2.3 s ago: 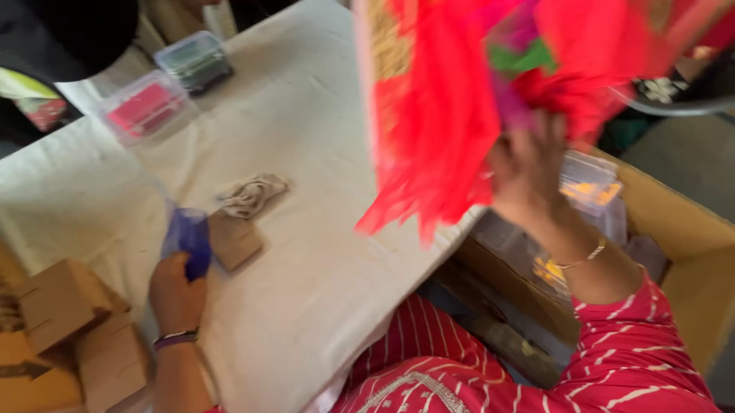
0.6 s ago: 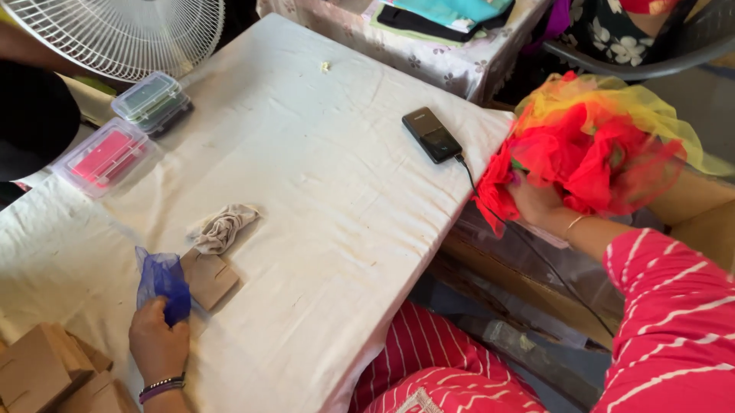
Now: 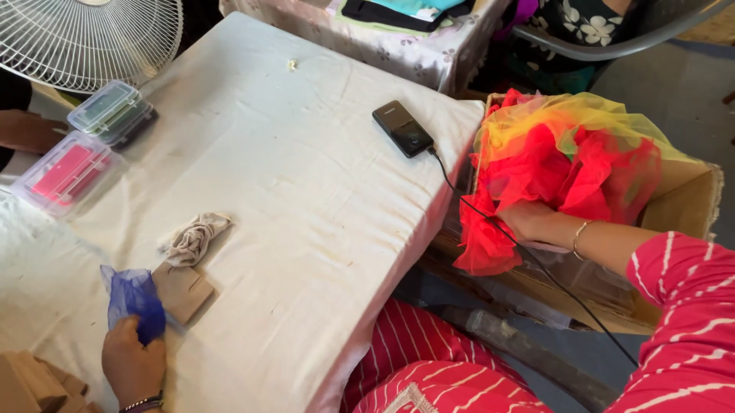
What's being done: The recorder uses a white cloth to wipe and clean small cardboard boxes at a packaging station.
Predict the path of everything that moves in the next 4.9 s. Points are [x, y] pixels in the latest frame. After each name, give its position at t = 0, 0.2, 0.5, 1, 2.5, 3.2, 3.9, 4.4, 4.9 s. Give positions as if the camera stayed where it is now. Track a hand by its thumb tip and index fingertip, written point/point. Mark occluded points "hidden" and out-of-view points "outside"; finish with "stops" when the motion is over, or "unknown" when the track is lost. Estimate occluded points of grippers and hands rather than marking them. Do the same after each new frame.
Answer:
basket of colourful mesh fabric: [557, 178] [544, 174] [519, 175] [521, 200] stops
blue mesh fabric: [134, 298] [135, 302] [133, 302] [128, 324] [452, 206] [469, 207] [469, 209] [494, 237] [517, 254]
green and red mesh fabric: hidden hidden hidden hidden hidden [612, 255] [588, 242] [573, 186] [528, 230]
left hand: [153, 336]/[143, 322] [149, 335]/[141, 324] [149, 337]/[141, 321] [150, 337]/[143, 346] [464, 236]/[460, 224] [459, 232]/[473, 215] [477, 244]/[476, 221] [486, 268]/[494, 249] [515, 285]/[513, 265]
right hand: [501, 227]/[500, 223] [488, 235]/[478, 222] [464, 227]/[463, 211] [506, 203]/[482, 194] [479, 120]/[474, 107] [461, 367]/[460, 366] [600, 269]/[596, 238] [586, 214]/[576, 192] [541, 249]/[519, 222]

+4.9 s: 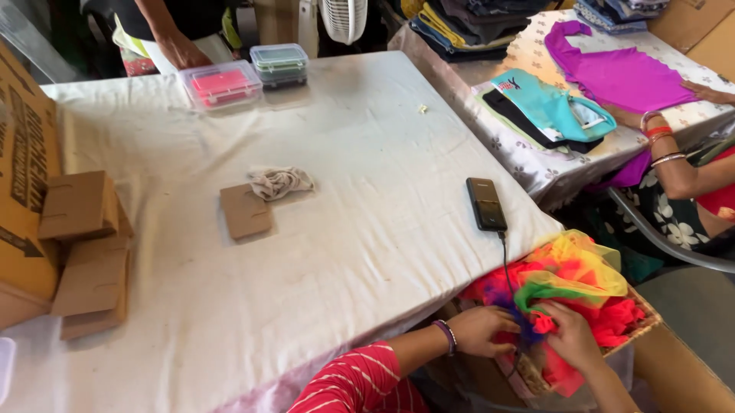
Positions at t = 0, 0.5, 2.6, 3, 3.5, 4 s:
blue mesh fabric: [519, 326] [509, 278] hidden hidden hidden hidden
green and red mesh fabric: [540, 304] [536, 249] hidden hidden hidden hidden
white wiping cloth: [280, 181] [280, 181] [280, 181] [280, 181] [247, 189] [255, 193]
left hand: [507, 354]/[512, 335] [497, 322]/[502, 286] [287, 357]/[266, 310] [287, 365]/[281, 317] [213, 158]/[185, 134] [197, 129]/[174, 101]
right hand: [543, 334]/[532, 300] [529, 278]/[534, 262] [391, 377]/[384, 361] [186, 198]/[190, 170] [260, 199]/[257, 179] [267, 203]/[262, 188]

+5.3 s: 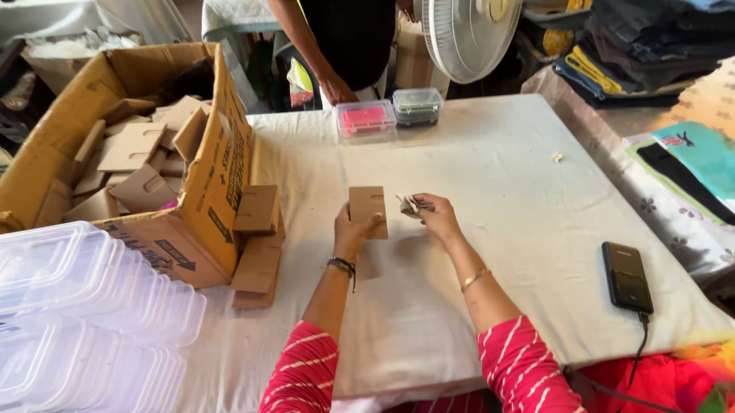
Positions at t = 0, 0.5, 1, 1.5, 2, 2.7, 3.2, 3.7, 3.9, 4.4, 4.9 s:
white wiping cloth: [410, 205] [370, 201] [384, 198] [385, 206] [388, 209] [364, 214] [370, 214] hidden hidden hidden hidden
small flat cardboard box: [367, 212] [377, 208] [379, 222] [382, 222] [387, 224] [371, 203] [378, 205] [392, 213] [392, 210] [397, 210] [391, 210]
left hand: [383, 217]/[363, 200] [357, 203]/[379, 195] [362, 205]/[384, 196] [363, 201]/[387, 191] [362, 201]/[392, 189] [342, 197]/[377, 182] [349, 202]/[385, 189] [365, 208]/[400, 195] [357, 206]/[393, 190] [365, 210]/[398, 197] [365, 206]/[394, 194]
right hand: [419, 212]/[407, 202] [381, 227]/[374, 211] [386, 221]/[384, 202] [389, 221]/[382, 200] [390, 221]/[383, 196] [375, 224]/[369, 209] [385, 224]/[381, 207] [389, 225]/[381, 195] [381, 230]/[375, 199] [390, 226]/[386, 196] [389, 232]/[382, 203]

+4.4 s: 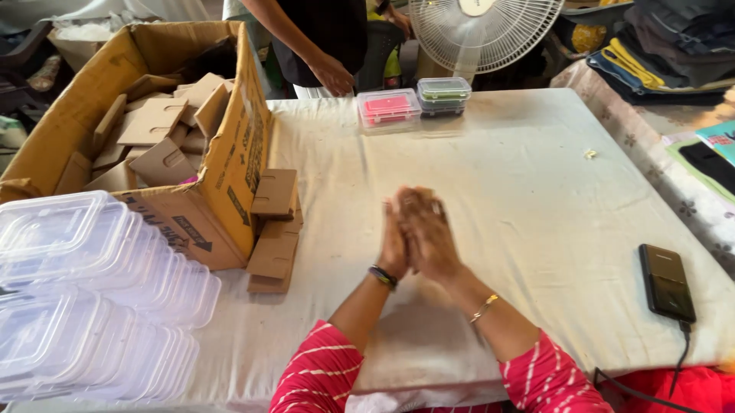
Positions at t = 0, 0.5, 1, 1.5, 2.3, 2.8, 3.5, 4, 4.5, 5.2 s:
white wiping cloth: hidden hidden hidden hidden [441, 206] [435, 202] [418, 201] [426, 197] [441, 185] [384, 220]
small flat cardboard box: [418, 209] [412, 208] [399, 215] [389, 209] [435, 243] [420, 227] [406, 217] [417, 217] [429, 208] [397, 200]
left hand: [386, 207]/[420, 196] [387, 203]/[415, 193] [384, 201]/[410, 188] [369, 198]/[404, 197] [433, 219]/[442, 213] [422, 209]/[422, 206] [403, 201]/[407, 190] outside/[566, 384] unknown
right hand: [411, 225]/[409, 193] [410, 230]/[405, 200] [404, 228]/[399, 198] [396, 234]/[389, 203] [446, 199]/[439, 213] [430, 206]/[424, 210] [420, 216]/[413, 194] [431, 213]/[428, 189] [440, 192]/[433, 184] [405, 227]/[398, 210]

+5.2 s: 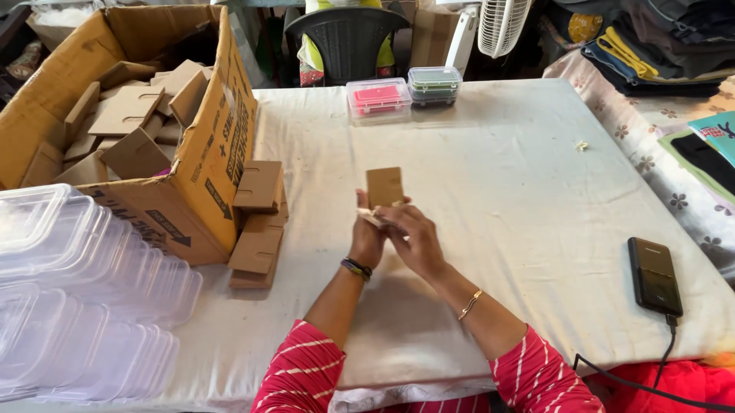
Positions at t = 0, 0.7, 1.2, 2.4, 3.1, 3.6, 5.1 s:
white wiping cloth: [372, 216] [425, 186] [423, 191] [422, 186] [395, 203] [412, 195] [417, 185]
small flat cardboard box: [386, 195] [416, 218] [417, 223] [419, 227] [400, 211] [406, 223] [410, 223]
left hand: [363, 196]/[389, 188] [384, 204]/[416, 200] [390, 205]/[420, 204] [398, 207]/[416, 195] [378, 203]/[410, 210] [383, 203]/[406, 205] [387, 205]/[405, 196]
right hand: [393, 222]/[386, 206] [420, 206]/[419, 196] [416, 211]/[410, 196] [420, 201]/[419, 189] [398, 227]/[396, 205] [405, 211]/[407, 189] [409, 206]/[411, 185]

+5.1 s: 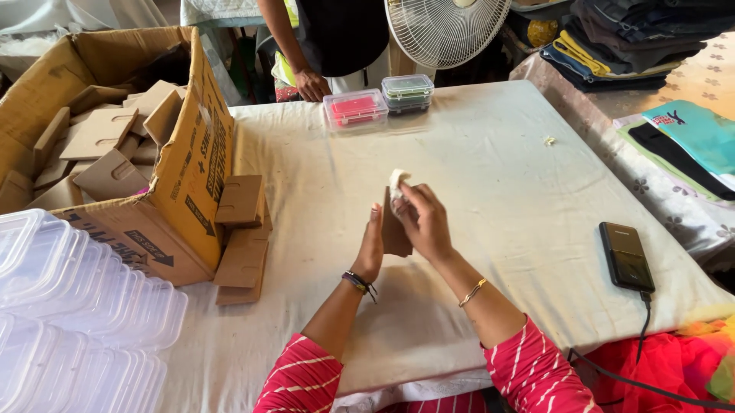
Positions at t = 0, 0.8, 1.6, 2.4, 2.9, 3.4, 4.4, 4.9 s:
white wiping cloth: [399, 186] [369, 210] [359, 216] [387, 189] [404, 181] [406, 183] [386, 197] [391, 190]
small flat cardboard box: [395, 224] [379, 204] [367, 201] [389, 220] [395, 219] [400, 221] [381, 218] [384, 216]
left hand: [371, 207]/[388, 198] [351, 200]/[386, 204] [339, 197]/[378, 198] [366, 204]/[389, 196] [366, 203]/[394, 199] [371, 206]/[397, 201] [353, 204]/[380, 199] [351, 206]/[379, 198]
right hand: [393, 207]/[393, 187] [382, 229]/[372, 206] [371, 238]/[365, 216] [388, 211]/[388, 192] [397, 205]/[397, 185] [397, 204]/[397, 185] [384, 221]/[381, 202] [387, 217]/[385, 200]

